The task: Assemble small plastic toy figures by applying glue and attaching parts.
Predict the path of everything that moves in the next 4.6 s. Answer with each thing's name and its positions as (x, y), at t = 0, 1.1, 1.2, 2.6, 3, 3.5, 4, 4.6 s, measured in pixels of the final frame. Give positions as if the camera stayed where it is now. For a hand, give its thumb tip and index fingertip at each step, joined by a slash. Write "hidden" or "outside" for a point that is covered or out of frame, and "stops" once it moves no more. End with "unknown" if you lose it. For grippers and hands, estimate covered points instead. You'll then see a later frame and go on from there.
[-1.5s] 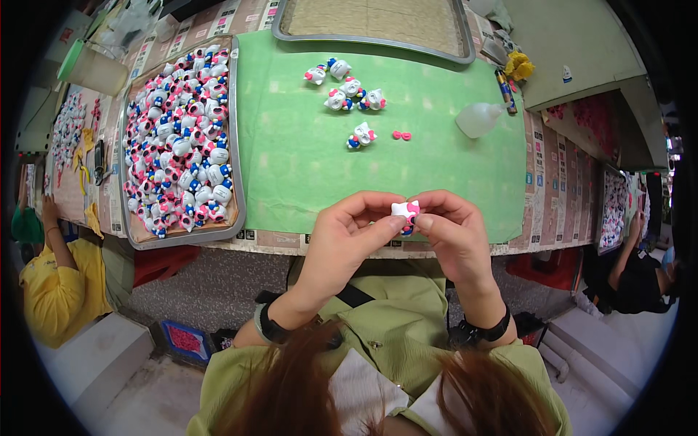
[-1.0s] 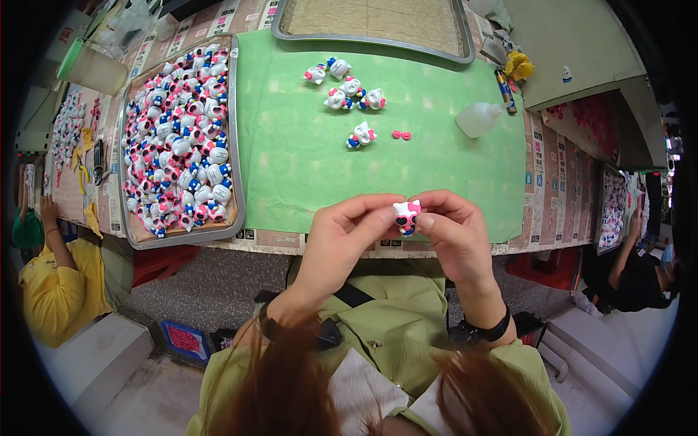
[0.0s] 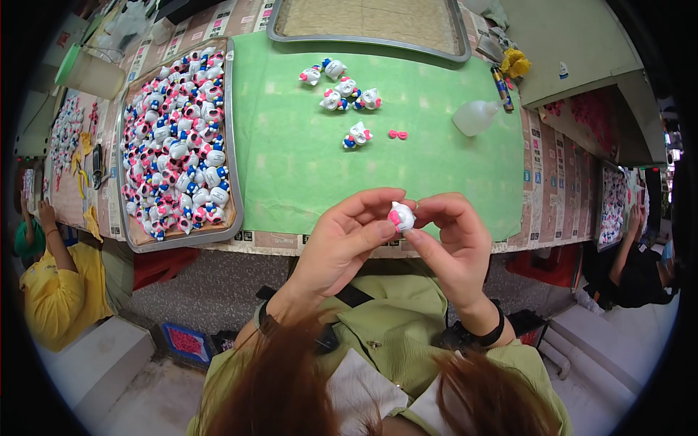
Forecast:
white cat figure with pink bow and blue outfit: (401, 217) (402, 230) (402, 231) (411, 227) (407, 221) (397, 213) (396, 218) (397, 219)
left hand: (387, 223)/(399, 193) (387, 237)/(398, 209) (388, 239)/(398, 210) (390, 235)/(409, 202) (391, 219)/(409, 199) (396, 224)/(400, 196) (398, 232)/(397, 203) (399, 233)/(398, 204)
right hand: (411, 233)/(418, 206) (407, 249)/(420, 237) (407, 250)/(420, 238) (416, 241)/(428, 236) (413, 235)/(422, 232) (415, 230)/(418, 215) (416, 218)/(410, 207) (417, 216)/(410, 208)

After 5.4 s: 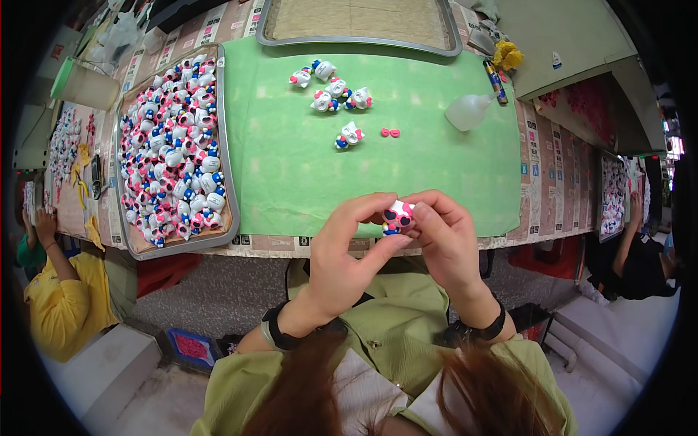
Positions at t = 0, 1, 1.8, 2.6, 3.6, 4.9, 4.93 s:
white cat figure with pink bow and blue outfit: (349, 136) (349, 136) (349, 136) (349, 136) (349, 136) (371, 198) (372, 198)
translucent glue bottle: (467, 112) (467, 112) (467, 112) (467, 112) (467, 112) (468, 230) (468, 230)
left hand: (400, 239)/(387, 197) (398, 229)/(388, 197) (396, 227)/(385, 199) (396, 227)/(384, 200) (320, 141)/(314, 117) (387, 217)/(371, 178) (387, 217)/(371, 178)
right hand: (417, 208)/(402, 201) (410, 214)/(404, 197) (408, 215)/(399, 199) (407, 214)/(399, 200) (482, 125)/(512, 102) (451, 254)/(488, 213) (449, 255)/(486, 213)

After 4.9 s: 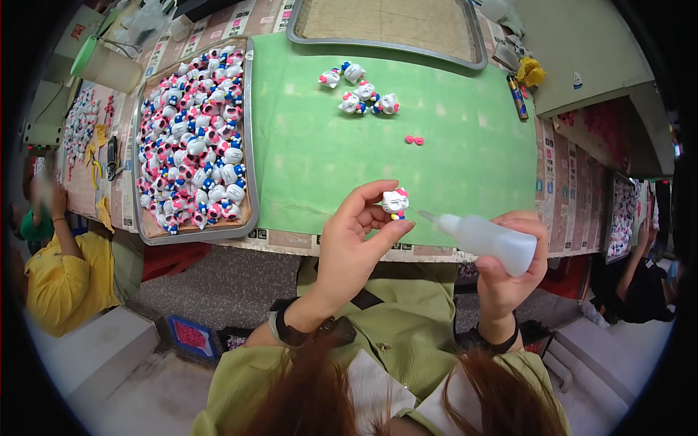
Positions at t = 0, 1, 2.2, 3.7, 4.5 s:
white cat figure with pink bow and blue outfit: (396, 203) (396, 202) (375, 195) (423, 217) (418, 217)
translucent glue bottle: (489, 241) (493, 236) (500, 113) stops
tiny pink toy sunglasses: (414, 140) (414, 140) hidden (420, 228) (413, 221)
left hand: (407, 223)/(395, 183) (404, 221)/(393, 183) (384, 213)/(375, 178) (413, 234)/(416, 201) (402, 224)/(410, 194)
right hand: (467, 264)/(505, 226) (471, 255)/(507, 223) (413, 135)/(418, 127) (433, 227)/(431, 209) (416, 238)/(427, 205)

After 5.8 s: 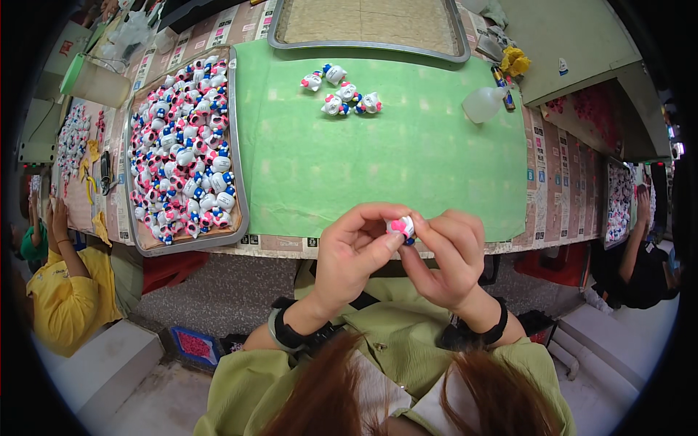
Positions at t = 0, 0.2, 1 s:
white cat figure with pink bow and blue outfit: (402, 229) (401, 214) (387, 213)
left hand: (393, 236)/(401, 208) (381, 206)/(398, 194) (379, 217)/(381, 200)
right hand: (410, 240)/(416, 219) (409, 228)/(415, 202) (402, 235)/(410, 211)

